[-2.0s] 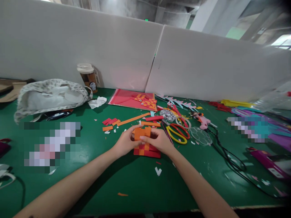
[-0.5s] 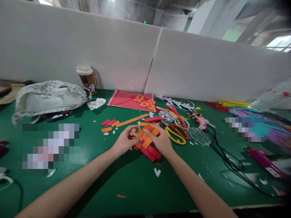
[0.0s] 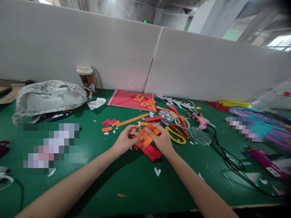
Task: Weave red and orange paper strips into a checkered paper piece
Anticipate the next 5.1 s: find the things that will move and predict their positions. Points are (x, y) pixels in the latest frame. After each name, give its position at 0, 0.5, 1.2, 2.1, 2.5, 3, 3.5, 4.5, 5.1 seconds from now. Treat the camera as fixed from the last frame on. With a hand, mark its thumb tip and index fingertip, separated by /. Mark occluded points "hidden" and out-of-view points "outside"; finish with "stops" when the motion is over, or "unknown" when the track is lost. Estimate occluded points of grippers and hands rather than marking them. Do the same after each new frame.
red and orange woven paper piece: (147, 142) (147, 142) (144, 137) (144, 137) (144, 137) (145, 139) (148, 144) stops

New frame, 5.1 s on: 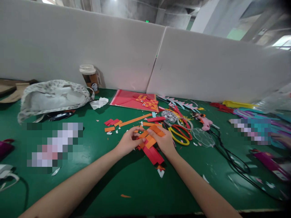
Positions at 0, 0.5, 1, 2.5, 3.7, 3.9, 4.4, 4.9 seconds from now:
left hand: (147, 139)/(144, 131) (147, 140)/(143, 131) (147, 140)/(143, 130) (143, 133)/(142, 128) (144, 137)/(140, 129) (144, 138)/(140, 129) (144, 136)/(140, 129) (143, 138)/(139, 131)

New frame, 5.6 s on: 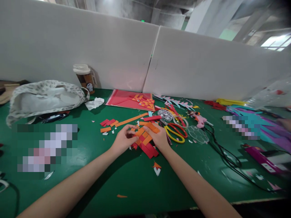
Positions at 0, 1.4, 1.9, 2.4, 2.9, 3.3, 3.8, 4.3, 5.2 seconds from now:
red and orange woven paper piece: (145, 139) (147, 141) (147, 141) (147, 141) (147, 142) (144, 140) (140, 133) (135, 134) (136, 138)
turquoise paper strip: hidden hidden hidden (210, 126) (210, 126) (206, 119) (206, 122) (209, 119) (126, 127)
left hand: (139, 138)/(136, 130) (141, 138)/(136, 130) (140, 140)/(136, 130) (141, 138)/(136, 130) (142, 140)/(138, 130) (141, 138)/(137, 130) (136, 132)/(132, 125) (130, 130)/(128, 119) (132, 124)/(133, 123)
right hand: (145, 128)/(145, 128) (145, 129)/(145, 129) (144, 128)/(145, 129) (144, 129)/(145, 129) (142, 131)/(143, 132) (196, 117)/(199, 114) (204, 130)/(207, 128) (208, 128)/(211, 125) (139, 139)/(136, 131)

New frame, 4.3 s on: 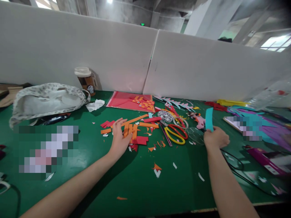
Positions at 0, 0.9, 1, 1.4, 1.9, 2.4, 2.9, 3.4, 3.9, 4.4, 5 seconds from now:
turquoise paper strip: (209, 121) (126, 128) (126, 128) (128, 128) (129, 128) (128, 129) (129, 130) (131, 127) (131, 129) (130, 129) (131, 126)
left hand: (130, 132)/(128, 121) (132, 126)/(133, 125) (133, 127)/(133, 124) (138, 133)/(135, 125) (137, 132)/(135, 125) (136, 131)/(132, 130) (138, 133)/(134, 131) (135, 129)/(133, 123) (136, 130)/(133, 129) (136, 130)/(133, 129) (133, 127)/(131, 122)
right hand: (209, 129)/(211, 126) (139, 140)/(136, 133) (140, 138)/(138, 134) (142, 135)/(145, 132) (143, 134)/(146, 130) (144, 133)/(145, 133) (142, 136)/(141, 133) (143, 133)/(143, 131) (143, 132)/(146, 132) (144, 133)/(146, 133) (142, 136)/(144, 130)

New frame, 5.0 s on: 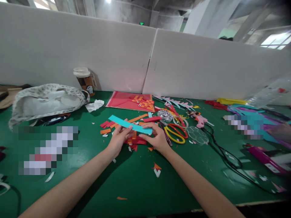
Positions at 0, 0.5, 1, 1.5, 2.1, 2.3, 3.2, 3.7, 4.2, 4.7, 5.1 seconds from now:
turquoise paper strip: (130, 126) (133, 128) (136, 128) (138, 128) (145, 126) (150, 127) (153, 129) (150, 128) stops
left hand: (132, 127)/(130, 122) (137, 131)/(138, 128) (140, 135)/(141, 129) (132, 126)/(130, 124) (128, 125)/(123, 126) (134, 129)/(129, 121) (138, 138)/(138, 133) (137, 133)/(137, 131) (137, 133)/(136, 132) (137, 132)/(134, 127) (139, 136)/(138, 134)
right hand: (142, 136)/(143, 129) (142, 136)/(141, 133) (141, 134)/(143, 137) (144, 130)/(147, 134) (143, 133)/(146, 121) (148, 126)/(149, 124) (149, 127)/(149, 126) (145, 134)/(149, 128) (145, 137)/(147, 125) (147, 130)/(145, 123) (144, 132)/(143, 128)

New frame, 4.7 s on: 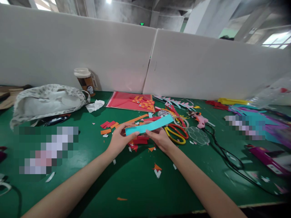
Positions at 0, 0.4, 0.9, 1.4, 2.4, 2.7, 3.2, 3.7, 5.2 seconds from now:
turquoise paper strip: (150, 127) (150, 128) (143, 134) (149, 134) (148, 129) (149, 128) (150, 128) stops
left hand: (137, 132)/(134, 127) (140, 137)/(138, 134) (143, 138)/(141, 145) (145, 144)/(141, 144) (142, 139)/(141, 149) (144, 138)/(147, 144) (142, 138)/(145, 141) (143, 138)/(144, 138) (140, 136)/(138, 145)
right hand: (147, 131)/(145, 124) (144, 132)/(143, 129) (141, 134)/(140, 134) (148, 131)/(146, 130) (143, 140)/(144, 128) (143, 135)/(146, 129) (145, 130)/(149, 125) (148, 128)/(151, 120) (141, 134)/(142, 126)

